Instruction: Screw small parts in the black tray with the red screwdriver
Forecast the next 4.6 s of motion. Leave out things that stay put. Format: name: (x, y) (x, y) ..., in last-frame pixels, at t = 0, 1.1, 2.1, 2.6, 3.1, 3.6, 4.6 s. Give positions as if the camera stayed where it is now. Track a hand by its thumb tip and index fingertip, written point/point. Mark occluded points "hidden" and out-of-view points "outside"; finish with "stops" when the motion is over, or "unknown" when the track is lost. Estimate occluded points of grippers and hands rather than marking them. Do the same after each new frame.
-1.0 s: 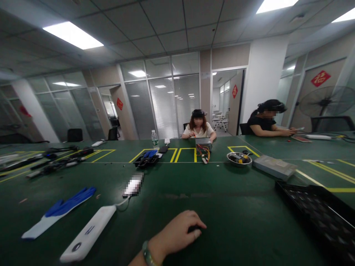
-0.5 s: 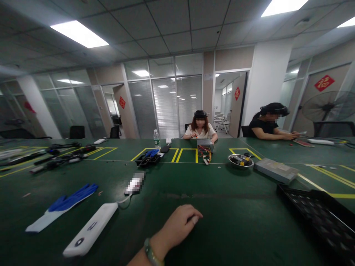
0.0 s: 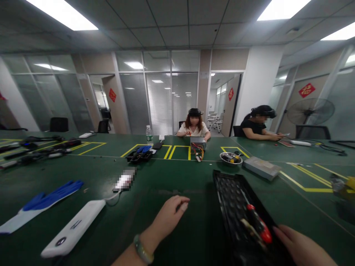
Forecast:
black plastic tray: (244, 218) (196, 204) stops
red and black screwdriver: (256, 218) (203, 200) (213, 188) stops
small amber circuit board: (252, 232) (252, 232) (199, 216) (201, 217) (201, 208) (198, 238) (199, 240)
left hand: (187, 203)/(189, 202) (190, 238)/(182, 237) (193, 214)/(198, 208) (201, 214)/(207, 212) (201, 206)/(200, 207) (199, 234)/(199, 239) (196, 235)/(199, 239)
right hand: (275, 229)/(273, 241) (199, 207)/(202, 192) (224, 186)/(216, 187) (228, 185)/(218, 186) stops

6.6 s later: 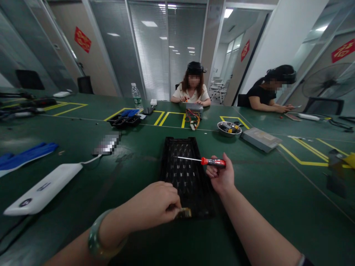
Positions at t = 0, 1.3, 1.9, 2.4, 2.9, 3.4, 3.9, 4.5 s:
red and black screwdriver: (208, 162) (206, 163) (206, 163) (206, 164) (206, 163) (223, 169) (233, 173) (223, 173)
left hand: (176, 210)/(178, 215) (178, 210)/(178, 215) (179, 212)/(179, 216) (179, 203)/(174, 211) (179, 206)/(169, 217) (182, 203)/(173, 208) (181, 203)/(177, 207) (173, 179)/(176, 181)
right hand: (223, 154)/(213, 159) (221, 154)/(211, 160) (221, 154)/(211, 160) (221, 154)/(211, 160) (220, 154)/(210, 160) (238, 149)/(230, 163) (246, 146)/(238, 165) (237, 148)/(228, 165)

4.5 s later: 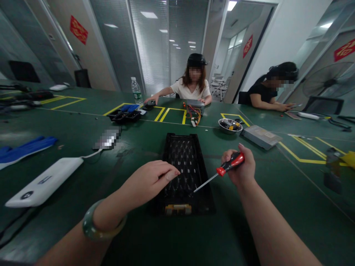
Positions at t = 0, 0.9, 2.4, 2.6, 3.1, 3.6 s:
red and black screwdriver: (225, 168) (213, 166) (203, 159) (203, 159) (203, 160) (211, 158)
left hand: (176, 173)/(179, 176) (173, 189)/(173, 188) (167, 199)/(167, 204) stops
right hand: (240, 144)/(230, 161) (232, 145)/(219, 160) (207, 155)/(208, 155) (207, 155)/(208, 155) (207, 156)/(207, 155) (219, 149)/(214, 153)

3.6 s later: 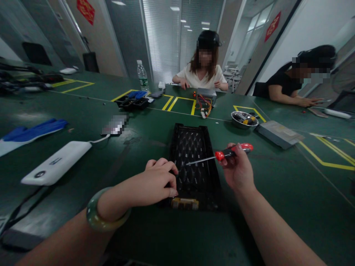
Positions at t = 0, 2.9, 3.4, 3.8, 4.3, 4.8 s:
red and black screwdriver: (225, 154) (178, 162) (184, 165) (183, 161) (217, 154) (210, 156)
left hand: (175, 192)/(172, 196) (171, 198)/(172, 191) unknown
right hand: (237, 144)/(229, 149) (180, 172)/(174, 154) (177, 173)/(174, 143) (180, 168)/(178, 152) (212, 154)/(215, 149) (206, 155)/(209, 151)

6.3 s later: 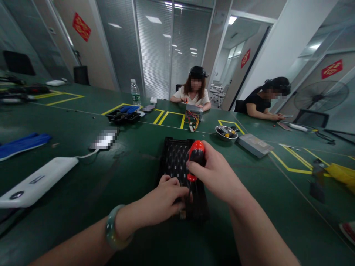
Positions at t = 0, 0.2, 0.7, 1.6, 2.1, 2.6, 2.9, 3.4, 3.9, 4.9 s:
left hand: (182, 205)/(188, 205) (182, 204)/(187, 205) (182, 204)/(186, 206) (179, 206)/(185, 203) (179, 201)/(182, 200) (178, 204)/(182, 199) (179, 208)/(184, 200) (178, 206)/(184, 199) (178, 205)/(184, 198) (180, 206)/(186, 200)

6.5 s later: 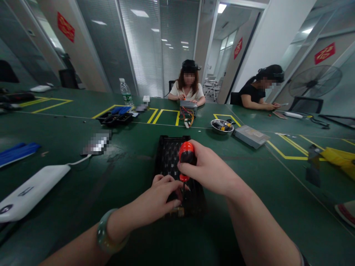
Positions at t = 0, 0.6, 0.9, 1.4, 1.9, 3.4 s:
red and black screwdriver: (185, 164) (183, 168) (178, 171) (200, 183) (206, 180) (188, 184)
left hand: (178, 202)/(184, 193) (176, 203)/(179, 198) (177, 204)/(182, 196) (177, 207)/(188, 194) (177, 207)/(190, 193) (162, 164)/(164, 155)
right hand: (183, 165)/(185, 160) (180, 169)/(182, 163) (175, 175)/(175, 168) (195, 187)/(195, 169) (200, 183)/(203, 160) (185, 187)/(185, 180)

